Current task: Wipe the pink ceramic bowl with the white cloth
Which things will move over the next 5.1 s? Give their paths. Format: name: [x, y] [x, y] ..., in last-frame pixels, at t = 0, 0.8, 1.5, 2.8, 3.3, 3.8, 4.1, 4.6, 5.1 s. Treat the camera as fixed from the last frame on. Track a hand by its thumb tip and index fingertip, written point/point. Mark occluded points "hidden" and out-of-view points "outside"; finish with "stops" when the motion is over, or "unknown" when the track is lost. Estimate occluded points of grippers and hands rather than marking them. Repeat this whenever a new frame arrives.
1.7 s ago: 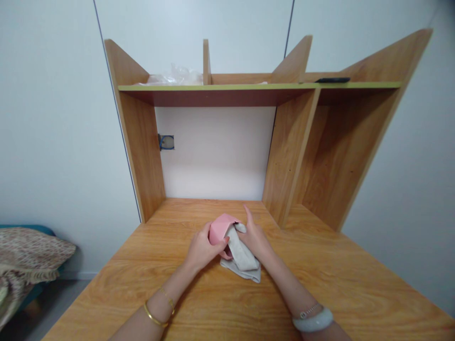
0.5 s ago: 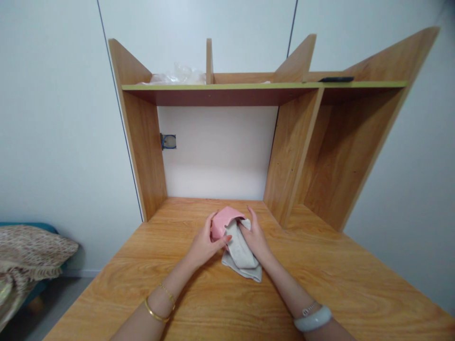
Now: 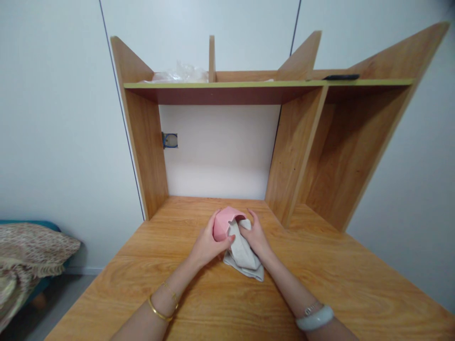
pink ceramic bowl: [228, 224] [226, 230] [228, 225] [227, 223] [224, 232] [230, 219] [229, 221] [227, 223] [229, 229]
left hand: [232, 238]/[220, 211] [227, 241]/[222, 216] [233, 237]/[217, 212] [227, 232]/[220, 219] [225, 235]/[221, 225] [227, 227]/[223, 219] [232, 232]/[226, 224] [227, 238]/[222, 224] [231, 242]/[225, 223]
right hand: [237, 224]/[247, 210] [239, 227]/[247, 206] [245, 226]/[252, 205] [240, 223]/[253, 205] [237, 227]/[246, 206] [246, 220]/[252, 204] [244, 220]/[250, 207] [240, 224]/[251, 207] [243, 224]/[255, 206]

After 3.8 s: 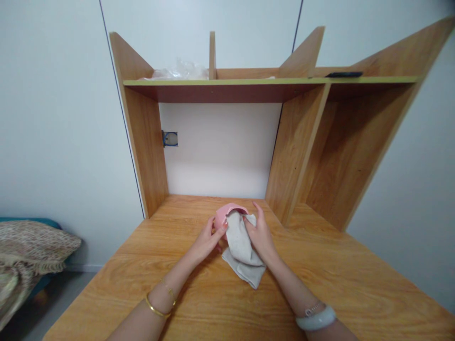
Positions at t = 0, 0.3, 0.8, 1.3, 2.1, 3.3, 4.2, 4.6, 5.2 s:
pink ceramic bowl: [230, 218] [228, 220] [226, 222] [228, 228] [230, 219] [228, 228] [219, 227] [213, 218] [205, 212]
left hand: [227, 226]/[223, 217] [231, 231]/[225, 223] [226, 237]/[221, 223] [231, 240]/[225, 222] [231, 231]/[222, 214] [232, 240]/[229, 220] [219, 221]/[219, 231] [206, 214]/[209, 227] [200, 210]/[204, 220]
right hand: [246, 219]/[252, 203] [243, 219]/[250, 206] [240, 223]/[250, 206] [243, 223]/[255, 205] [246, 219]/[252, 203] [243, 223]/[252, 201] [241, 219]/[248, 204] [247, 216]/[250, 206] [243, 221]/[243, 216]

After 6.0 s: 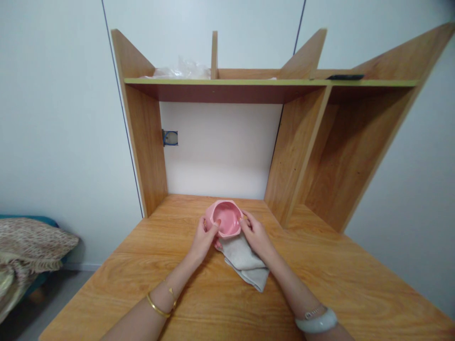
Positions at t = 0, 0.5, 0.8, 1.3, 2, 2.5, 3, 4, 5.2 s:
pink ceramic bowl: [225, 219] [240, 215] [263, 211] [268, 220] [270, 222] stops
white cloth: [244, 259] [244, 259] [244, 259] [244, 259] [244, 259] [244, 259] [243, 255] [224, 245] [205, 235]
right hand: [239, 220]/[236, 212] [254, 217]/[248, 209] [275, 215]/[272, 211] [280, 221]/[286, 217] [281, 220]/[290, 220] [260, 216]/[261, 209] [238, 226]/[242, 234] [239, 223]/[236, 227] [230, 248]/[231, 241]

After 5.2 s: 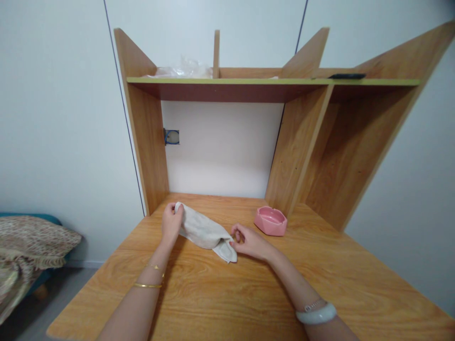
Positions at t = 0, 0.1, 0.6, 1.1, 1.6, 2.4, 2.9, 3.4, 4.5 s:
white cloth: [206, 233] [207, 233] [210, 221] [208, 229] [205, 232] [196, 227] [194, 227] [226, 227] [225, 221]
left hand: [181, 205]/[181, 207] [181, 205]/[180, 207] [182, 204]/[181, 207] [178, 205]/[178, 207] [180, 209]/[178, 203] [222, 235]/[221, 236] [222, 232]/[223, 231] [213, 235]/[215, 224] [192, 215]/[193, 213]
right hand: [231, 246]/[232, 239] [234, 244]/[233, 239] [243, 221]/[241, 220] [234, 230]/[234, 231] [243, 232]/[239, 229] [244, 235]/[235, 226] [235, 229]/[234, 227] [252, 214]/[252, 213] [259, 210]/[259, 212]

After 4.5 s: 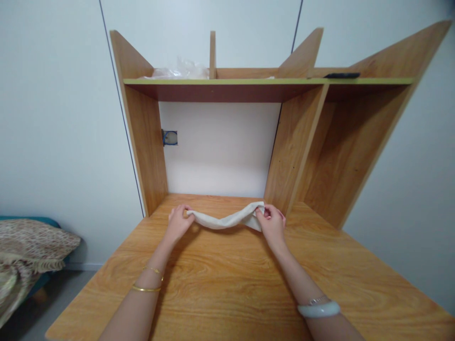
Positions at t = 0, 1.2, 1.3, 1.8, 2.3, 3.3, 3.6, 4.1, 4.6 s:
white cloth: [224, 221] [221, 233] [221, 232] [218, 232] [219, 232] [223, 230] [225, 231] [229, 238] [223, 237]
left hand: [191, 215]/[192, 213] [202, 226]/[208, 223] [209, 231]/[215, 229] [214, 239]/[220, 235] [213, 240]/[219, 237] [221, 240]/[226, 234] [225, 246]/[231, 239] [212, 230]/[219, 227] [198, 225]/[201, 232]
right hand: [258, 209]/[258, 211] [247, 223]/[250, 224] [247, 223]/[251, 223] [247, 222]/[251, 222] [248, 221]/[252, 222] [251, 216]/[252, 211] [255, 217]/[255, 211] [245, 209]/[243, 201] [224, 211]/[223, 204]

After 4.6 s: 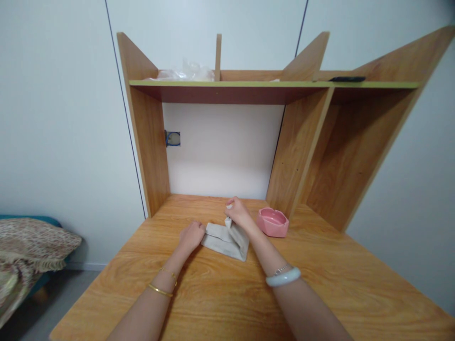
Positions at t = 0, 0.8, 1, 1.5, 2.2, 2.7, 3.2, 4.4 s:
left hand: [201, 226]/[204, 234] [198, 223]/[200, 226] [203, 221]/[205, 221] [207, 228]/[212, 228] [209, 232]/[213, 229] [209, 232]/[213, 230] [207, 228]/[208, 232] [209, 230]/[210, 234]
right hand: [227, 212]/[226, 205] [211, 219]/[210, 214] [229, 211]/[223, 210] [236, 223]/[231, 220] [242, 226]/[236, 223] [245, 225]/[239, 221] [241, 232]/[251, 244] unknown

